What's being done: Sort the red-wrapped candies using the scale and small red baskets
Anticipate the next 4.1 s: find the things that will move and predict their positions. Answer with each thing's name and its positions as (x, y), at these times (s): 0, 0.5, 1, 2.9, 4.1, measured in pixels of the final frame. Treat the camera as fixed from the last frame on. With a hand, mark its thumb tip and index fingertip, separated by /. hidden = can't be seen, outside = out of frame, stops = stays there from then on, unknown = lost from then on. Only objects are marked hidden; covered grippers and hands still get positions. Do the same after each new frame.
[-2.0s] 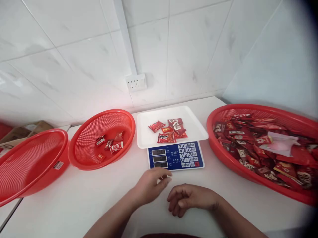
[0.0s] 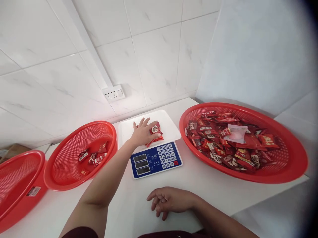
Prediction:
small pile of red-wrapped candies: (152, 134) (147, 132) (144, 134) stops
red-wrapped candy: hidden hidden hidden (207, 136) (135, 136)
left hand: (160, 134)/(157, 122) (158, 134)/(154, 125) (110, 150)/(115, 144) unknown
right hand: (157, 213)/(146, 203) (170, 215)/(157, 196) (217, 145)/(209, 138) (206, 142)/(203, 140) (146, 134)/(146, 128)

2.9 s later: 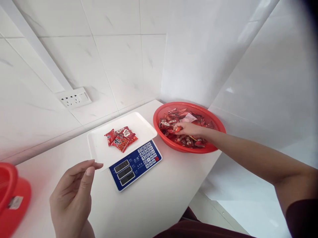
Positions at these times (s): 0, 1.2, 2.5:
red-wrapped candy: (177, 129) (114, 142) (118, 139)
right hand: (176, 134)/(174, 133) (125, 139)/(123, 133) (127, 222)/(128, 227)

